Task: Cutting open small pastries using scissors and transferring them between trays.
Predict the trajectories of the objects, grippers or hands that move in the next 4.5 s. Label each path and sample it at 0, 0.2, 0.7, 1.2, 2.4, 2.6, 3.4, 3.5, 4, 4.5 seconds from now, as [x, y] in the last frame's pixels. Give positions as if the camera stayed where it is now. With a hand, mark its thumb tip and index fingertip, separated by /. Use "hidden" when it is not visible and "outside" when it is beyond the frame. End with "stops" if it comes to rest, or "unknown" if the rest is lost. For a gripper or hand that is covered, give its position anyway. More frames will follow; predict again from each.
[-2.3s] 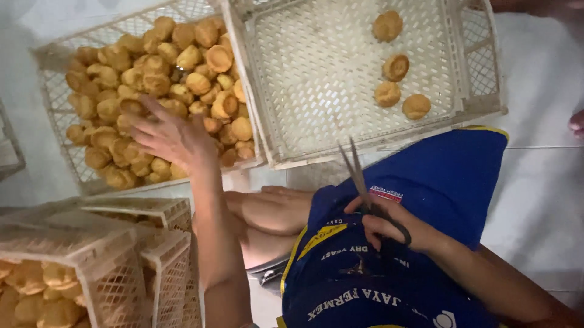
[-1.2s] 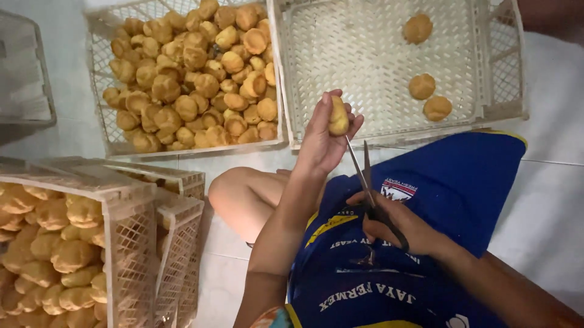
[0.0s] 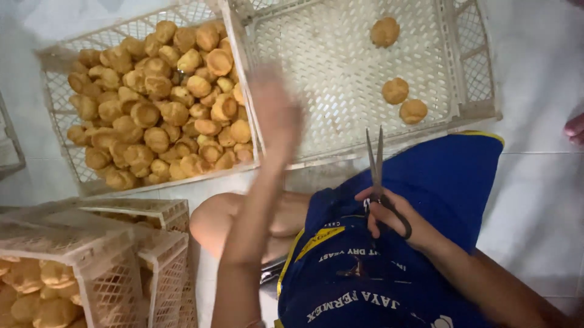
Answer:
black-handled scissors: [378, 189] [394, 182] [370, 192] [348, 207] [389, 177] [401, 169] [347, 214] [347, 217] [350, 213] [345, 218]
small golden pastry: [395, 91] [374, 96] [326, 109] [314, 146] hidden hidden hidden hidden hidden hidden
small golden pastry: [384, 32] [384, 32] [384, 32] [384, 32] [387, 20] [373, 38] [293, 148] [288, 148] [316, 165] [317, 173]
left hand: [296, 101]/[271, 78] [390, 109]/[402, 83] [337, 94]/[330, 85] [313, 125]/[315, 119] [380, 43]/[391, 11] [373, 54]/[377, 37] [300, 145]/[294, 118] [296, 145]/[291, 121] [333, 173]/[324, 142] [336, 194]/[321, 149]
right hand: [373, 204]/[358, 197] [385, 201]/[371, 190] [368, 216]/[351, 200] [346, 232]/[329, 214] [379, 193]/[368, 182] [390, 185]/[379, 176] [345, 244]/[327, 224] [346, 249]/[328, 229] [348, 240]/[330, 222] [345, 243]/[335, 235]

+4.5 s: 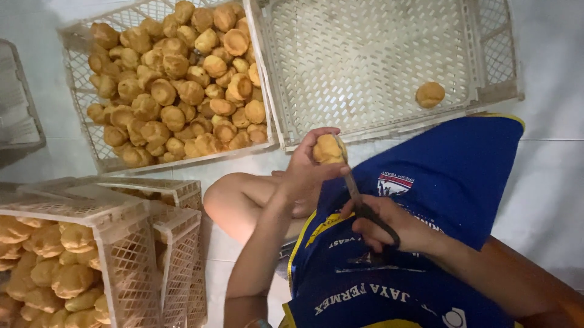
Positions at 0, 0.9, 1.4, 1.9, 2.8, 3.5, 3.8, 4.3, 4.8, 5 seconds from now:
black-handled scissors: [357, 199] [423, 171] [412, 169] [351, 195] [357, 193] [375, 177] [374, 176] [373, 172] [366, 160] [370, 158]
white crate of small pastries: [172, 87] [172, 87] [172, 87] [172, 87] [172, 87] [172, 87] [175, 87] [163, 75] stops
small golden pastry: [430, 94] [419, 107] [374, 113] [285, 126] [327, 156] hidden hidden hidden hidden hidden
left hand: [348, 174]/[334, 129] [409, 114]/[423, 93] [393, 100]/[397, 81] [295, 117]/[293, 97] [352, 170]/[332, 130] [274, 106]/[244, 88] [283, 112]/[274, 115] [252, 116]/[249, 128] [182, 66]/[167, 75] [218, 51]/[201, 39]
right hand: [356, 224]/[346, 216] [413, 197]/[399, 177] [402, 195]/[389, 179] [351, 225]/[335, 207] [358, 218]/[338, 206] [370, 199]/[360, 192] [368, 196]/[359, 190] [365, 189]/[359, 183] [360, 178]/[354, 174] [363, 177]/[355, 172]

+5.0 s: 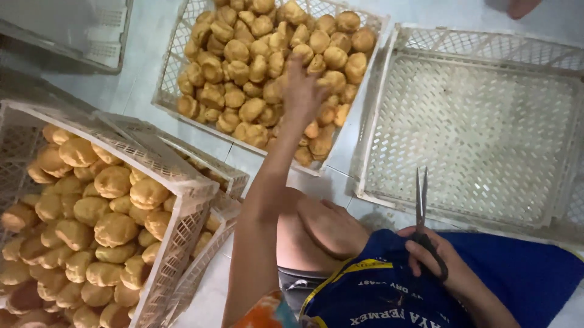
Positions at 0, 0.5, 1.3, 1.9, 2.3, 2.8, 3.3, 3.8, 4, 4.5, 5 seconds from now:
black-handled scissors: [421, 230] [414, 228] [405, 228] [405, 229] [403, 237] [414, 241] [419, 233] [331, 192] [167, 154] [309, 157] [443, 194]
left hand: [322, 84]/[312, 69] [257, 77]/[256, 59] [205, 43]/[202, 39] [217, 57]/[217, 52] [280, 113]/[280, 102] [324, 111]/[318, 88] [331, 116]/[316, 99] [36, 276]/outside outside outside [269, 115]/[260, 102]
right hand: [409, 244]/[398, 236] [405, 241]/[396, 234] [395, 239]/[388, 233] [395, 241]/[389, 236] [393, 249]/[386, 243] [402, 252]/[394, 246] [409, 248]/[401, 242] [327, 221]/[325, 189] [180, 187]/[178, 145] [299, 188]/[311, 161] [446, 208]/[448, 194]

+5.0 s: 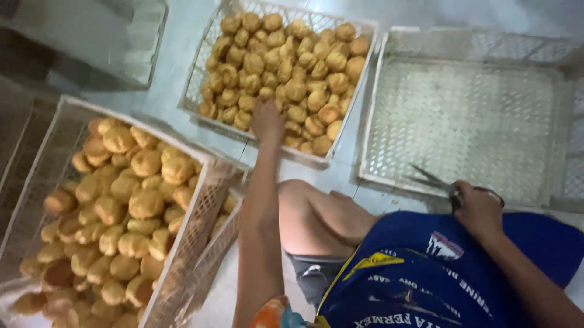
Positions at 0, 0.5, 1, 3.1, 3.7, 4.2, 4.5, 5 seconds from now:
black-handled scissors: [452, 190] [477, 189] [234, 138] hidden [577, 185] [424, 235] [423, 235] [427, 229]
white perforated plastic crate: [467, 126] [432, 109] [262, 71] [292, 72] stops
white crate of golden pastries: [108, 219] [108, 219] [108, 219] [512, 154] [460, 131] [479, 130] stops
small golden pastry: hidden hidden hidden hidden hidden [399, 156] [400, 156] [431, 171]
left hand: [282, 114]/[273, 103] [297, 139]/[281, 121] [220, 145]/[228, 139] [378, 146]/[372, 123] [372, 162]/[382, 145] [393, 154]/[384, 141] [394, 152]/[387, 139] [426, 197]/[410, 167]
right hand: [456, 203]/[457, 189] [461, 173]/[478, 175] [262, 130]/[246, 125] outside [547, 194]/[571, 181] [425, 263]/[402, 234] [422, 262]/[403, 235] [428, 254]/[404, 231]

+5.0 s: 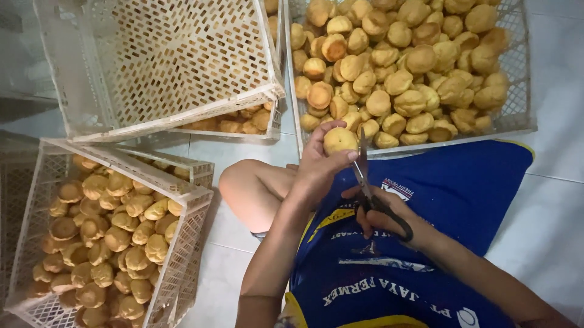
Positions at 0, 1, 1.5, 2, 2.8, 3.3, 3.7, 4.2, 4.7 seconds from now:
black-handled scissors: [366, 190] [408, 176] [370, 199] [369, 190] [400, 172] [375, 196] [367, 202] [366, 189] [398, 175]
small golden pastry: [340, 143] [225, 55] [171, 15] stops
small golden pastry: hidden hidden [315, 127] [340, 139] [109, 21] stops
small golden pastry: hidden hidden hidden hidden hidden [339, 117] [321, 130] [342, 137] outside
left hand: [358, 159]/[343, 126] [337, 121]/[333, 115] [315, 115]/[315, 98] [347, 138]/[342, 120] [321, 126]/[327, 116] [310, 111]/[325, 97] [321, 117]/[318, 99] [352, 146]/[338, 116] [328, 115]/[333, 102]
right hand: [367, 217]/[347, 195] [399, 189]/[385, 177] [369, 222]/[349, 200] [370, 213]/[348, 196] [399, 185]/[380, 176] [369, 222]/[353, 198] [365, 229]/[348, 207] [362, 215]/[350, 199] [390, 190]/[377, 177]

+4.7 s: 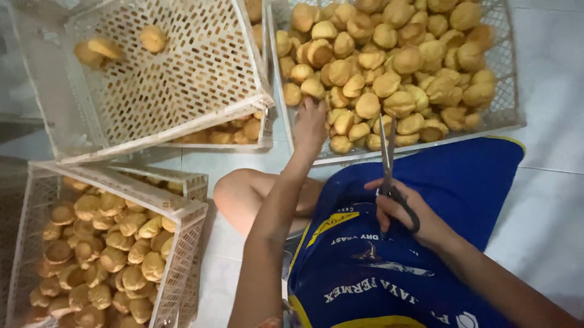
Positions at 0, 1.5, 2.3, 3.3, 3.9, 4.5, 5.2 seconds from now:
black-handled scissors: [387, 182] [376, 192] [367, 197] [359, 196] [385, 181] [377, 194] [365, 208]
small golden pastry: hidden [194, 88] [87, 19] stops
small golden pastry: hidden hidden [318, 140] [331, 165] [101, 56] stops
left hand: [318, 124]/[321, 111] [245, 89]/[177, 64] [309, 136]/[311, 102] [348, 163]/[339, 131] [308, 100]/[309, 92] [332, 116]/[325, 110] [321, 127]/[310, 108]
right hand: [380, 198]/[367, 186] [382, 225]/[355, 197] [362, 225]/[348, 204] [361, 221]/[340, 207] [383, 193]/[365, 187] [372, 222]/[360, 204] [362, 235]/[346, 216]

